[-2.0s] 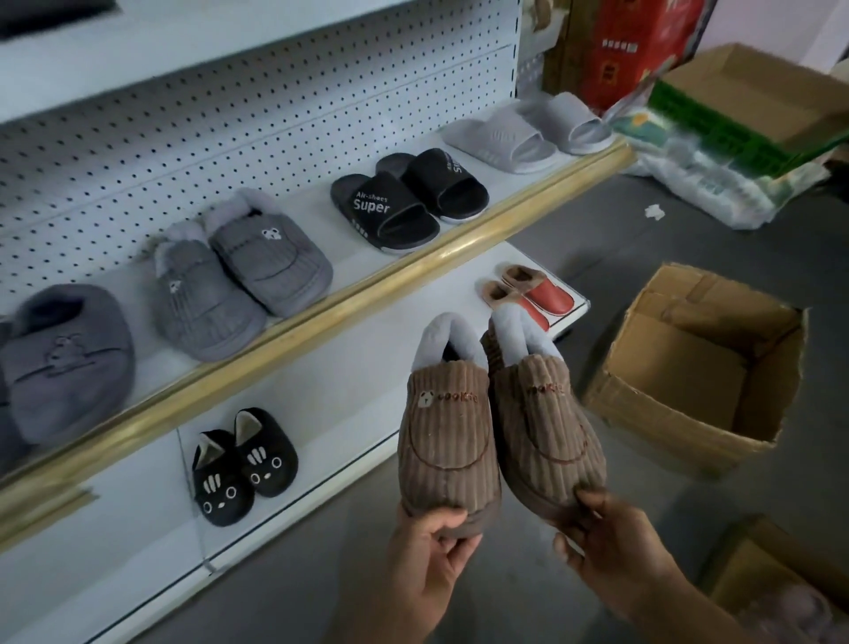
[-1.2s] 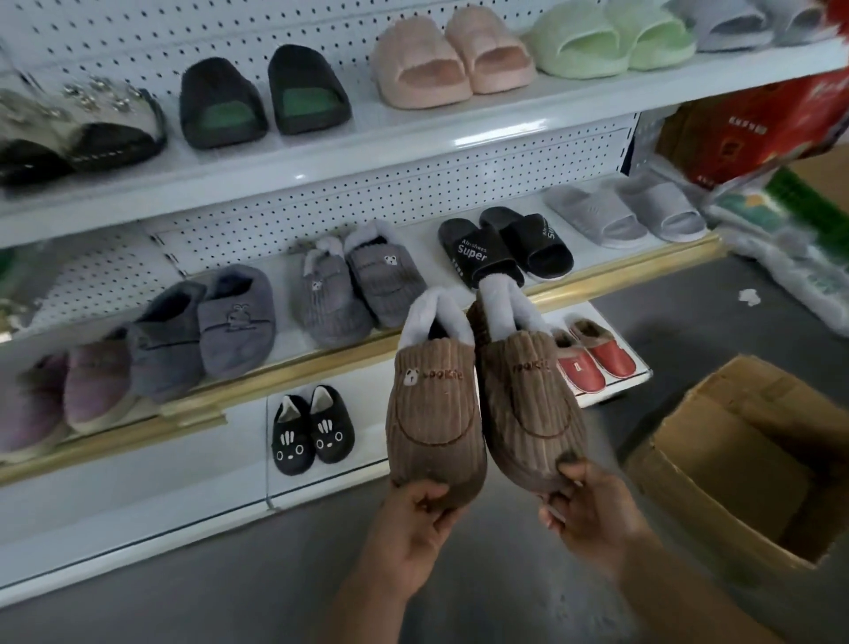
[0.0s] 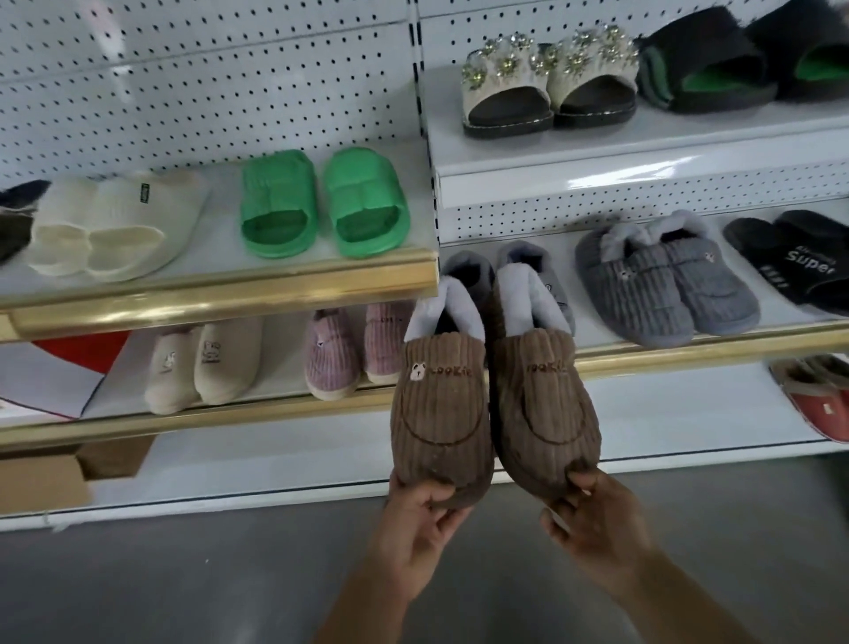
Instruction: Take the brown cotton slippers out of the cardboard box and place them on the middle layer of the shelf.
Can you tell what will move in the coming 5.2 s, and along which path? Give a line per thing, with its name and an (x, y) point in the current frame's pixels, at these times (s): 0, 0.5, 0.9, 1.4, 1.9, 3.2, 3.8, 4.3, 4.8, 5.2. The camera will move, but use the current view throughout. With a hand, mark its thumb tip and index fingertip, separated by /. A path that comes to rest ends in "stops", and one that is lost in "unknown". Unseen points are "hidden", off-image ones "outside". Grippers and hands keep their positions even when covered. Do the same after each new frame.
brown corduroy slipper: (442, 394) (468, 382) (475, 379) (478, 350) (488, 359) (481, 496) (297, 490) (269, 478) (263, 478) (255, 468)
brown corduroy slipper: (541, 388) (565, 368) (573, 363) (565, 320) (563, 333) (517, 411) (321, 423) (301, 440) (292, 444) (286, 444)
light purple cotton slipper: (387, 341) (387, 341) (387, 341) (387, 341) (387, 341) (387, 341) (387, 341) (392, 354) (375, 365) (389, 343)
left hand: (455, 502)/(441, 454) (502, 471)/(490, 432) (492, 420)/(487, 410) (496, 381)/(496, 376) (511, 352)/(472, 284) (497, 397)/(493, 401) (284, 397)/(275, 407) (257, 416)/(255, 418) (248, 415)/(246, 418) (230, 423)/(233, 422)
right hand: (563, 480)/(567, 475) (574, 445)/(578, 439) (596, 440)/(589, 423) (591, 370)/(581, 363) (588, 367)/(564, 360) (602, 430)/(576, 435) (379, 368)/(381, 367) (362, 320)/(363, 302) (314, 329)/(323, 312) (320, 324)/(323, 301)

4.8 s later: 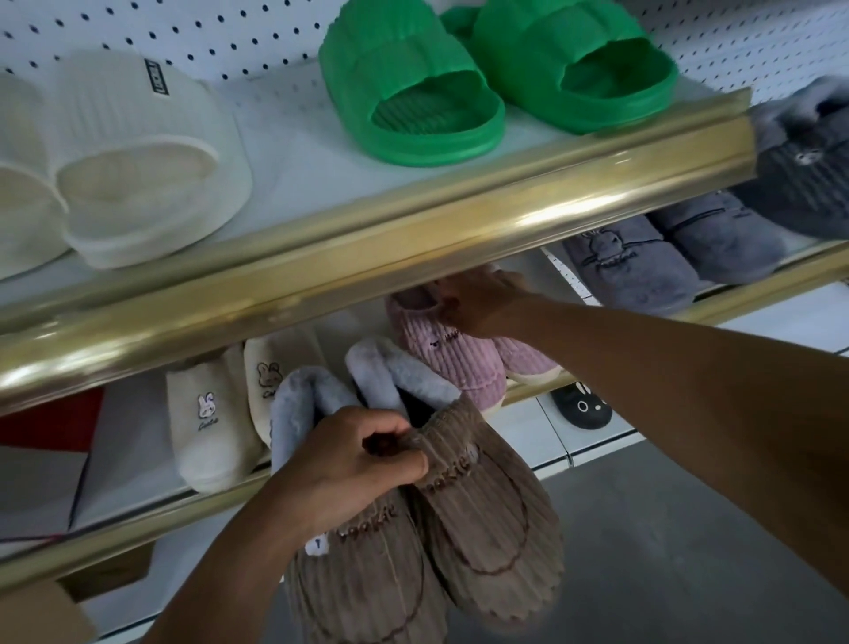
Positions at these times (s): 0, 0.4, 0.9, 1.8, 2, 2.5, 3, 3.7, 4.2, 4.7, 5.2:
brown corduroy slipper: (356, 531) (346, 521) (359, 444) (376, 346) (377, 339) (377, 339) (377, 339) hidden hidden hidden hidden
brown corduroy slipper: (467, 481) (478, 483) (498, 409) (509, 333) (509, 333) (509, 333) hidden hidden hidden hidden hidden
light purple cotton slipper: (448, 345) (493, 335) (647, 506) (671, 530) (707, 545) outside outside outside (810, 347) (765, 328) (764, 322)
light purple cotton slipper: (524, 339) (577, 295) (698, 450) (732, 458) (817, 532) outside outside outside outside (830, 322) (830, 319)
left hand: (438, 456)/(427, 462) (447, 479)/(435, 474) (469, 375)/(448, 379) (542, 351)/(508, 344) (700, 489)/(648, 489) outside outside outside outside/(838, 337) (823, 320)/(796, 327) outside
right hand: (435, 304)/(432, 279) (484, 284)/(465, 251) (624, 439)/(617, 431) (696, 466)/(684, 458) (762, 493)/(766, 501) outside outside outside outside outside outside

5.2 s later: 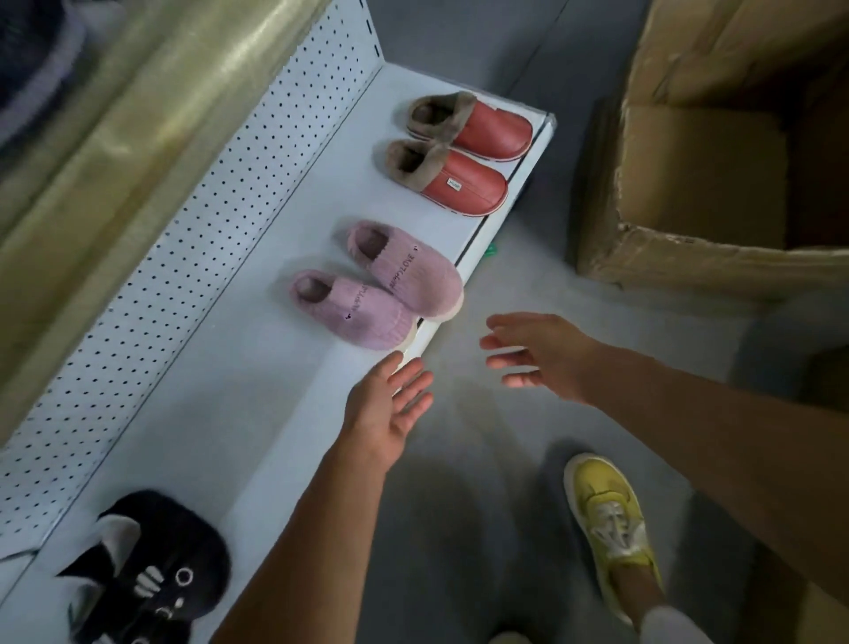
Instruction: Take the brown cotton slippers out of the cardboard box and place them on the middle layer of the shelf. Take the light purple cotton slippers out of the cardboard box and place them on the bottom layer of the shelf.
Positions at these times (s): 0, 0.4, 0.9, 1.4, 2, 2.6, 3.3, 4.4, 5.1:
light purple cotton slipper: outside outside outside outside outside outside outside outside (306, 477)
left hand: (398, 362)/(410, 356) (473, 466)/(484, 449) (737, 599)/(742, 587) outside outside/(841, 512) outside outside outside (254, 615)/(260, 599)
right hand: (500, 329)/(487, 328) (622, 462)/(597, 444) outside outside outside outside outside outside (341, 474)/(353, 489)

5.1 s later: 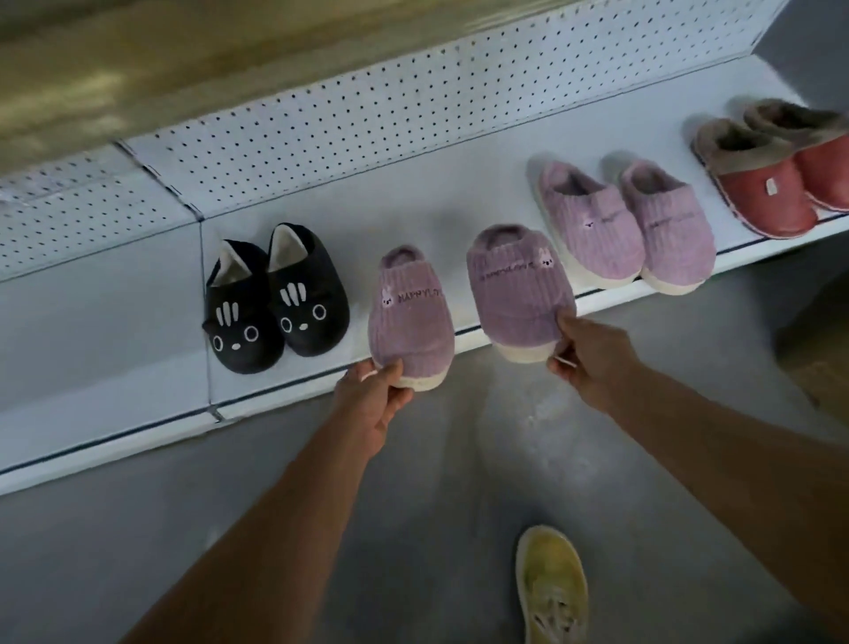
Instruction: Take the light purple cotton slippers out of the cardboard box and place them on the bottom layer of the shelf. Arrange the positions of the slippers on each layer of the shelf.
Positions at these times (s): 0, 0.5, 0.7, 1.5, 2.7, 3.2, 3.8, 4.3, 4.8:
light purple cotton slipper: (410, 319) (413, 245) (416, 244) (360, 277) (360, 277) (360, 277) hidden hidden hidden
light purple cotton slipper: (520, 292) (468, 226) (470, 227) (479, 219) (479, 219) (479, 219) hidden hidden hidden
left hand: (400, 360)/(397, 357) (408, 296)/(403, 291) (414, 304)/(394, 301) (423, 379)/(435, 381) unknown
right hand: (551, 310)/(558, 326) (502, 264)/(498, 250) (501, 262)/(498, 251) (508, 335)/(499, 332) unknown

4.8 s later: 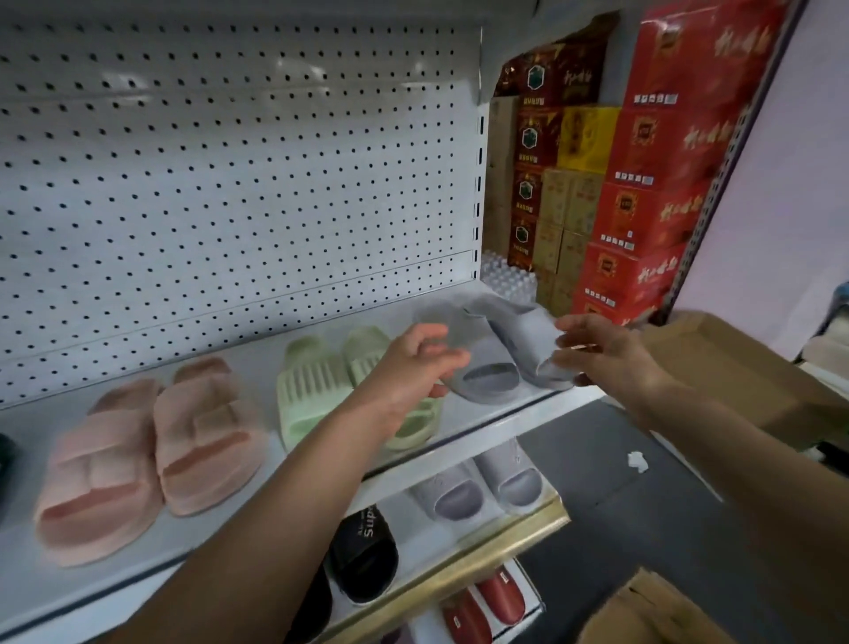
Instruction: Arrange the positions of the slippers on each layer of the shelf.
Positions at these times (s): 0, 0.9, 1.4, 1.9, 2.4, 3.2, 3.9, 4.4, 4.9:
grey slide sandal: (528, 340) (513, 338) (513, 334) (522, 331) (526, 322) stops
pale green slide sandal: (313, 392) (313, 392) (313, 392) (313, 392) (313, 392) (330, 402) (333, 400) (332, 401) (337, 392)
left hand: (467, 352)/(451, 330) (511, 392)/(466, 310) (513, 391)/(465, 308) (519, 384)/(465, 305) (370, 397)/(339, 335) (339, 421)/(328, 347) (349, 422)/(324, 338) (345, 462)/(314, 354) (362, 455)/(326, 353)
right hand: (554, 358)/(555, 331) (531, 356)/(520, 292) (540, 350)/(520, 291) (542, 348)/(525, 283) (451, 362)/(425, 309) (405, 393)/(377, 330) (394, 394)/(375, 325) (382, 403)/(377, 329) (409, 438)/(380, 346)

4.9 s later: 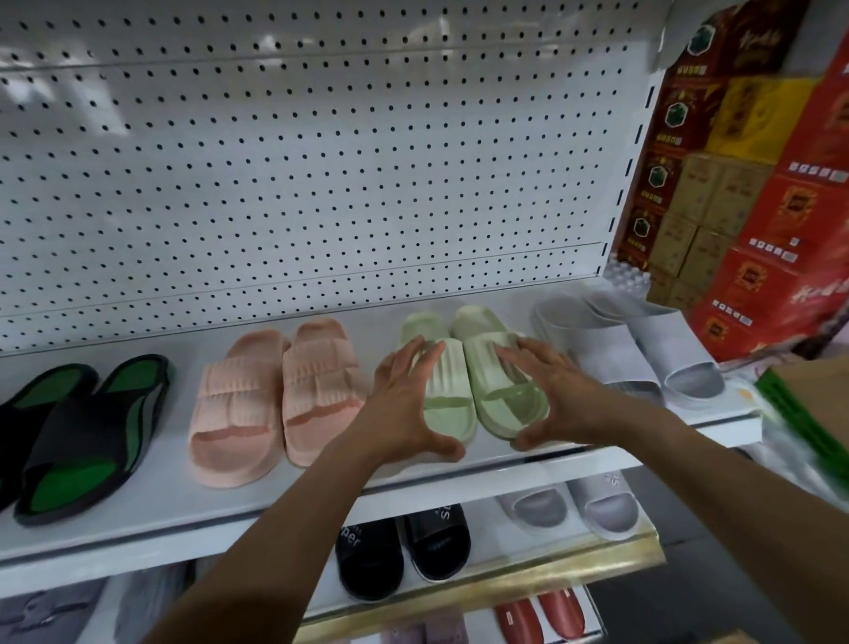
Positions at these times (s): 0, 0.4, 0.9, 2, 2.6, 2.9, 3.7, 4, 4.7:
pale green slide sandal: (500, 370) (506, 372) (508, 352) stops
black and green slide sandal: (29, 425) (29, 425) (29, 425) (29, 425) (29, 425) (29, 425) (13, 452) (6, 448) (2, 446)
black and green slide sandal: (94, 438) (94, 438) (94, 438) (94, 438) (94, 438) (94, 438) (99, 439) (79, 439) (73, 439)
left hand: (463, 454)/(439, 339) (473, 430)/(431, 333) (310, 443)/(286, 347) (214, 441)/(237, 352) (219, 439)/(243, 353) (223, 436)/(227, 337) outside outside outside/(7, 394)
right hand: (515, 447)/(496, 342) (489, 371)/(495, 319) (371, 411)/(363, 369) (343, 402)/(305, 346) (340, 408)/(310, 348) (332, 394)/(311, 350) (94, 466)/(94, 385) (81, 459)/(75, 383) (90, 455)/(85, 378)

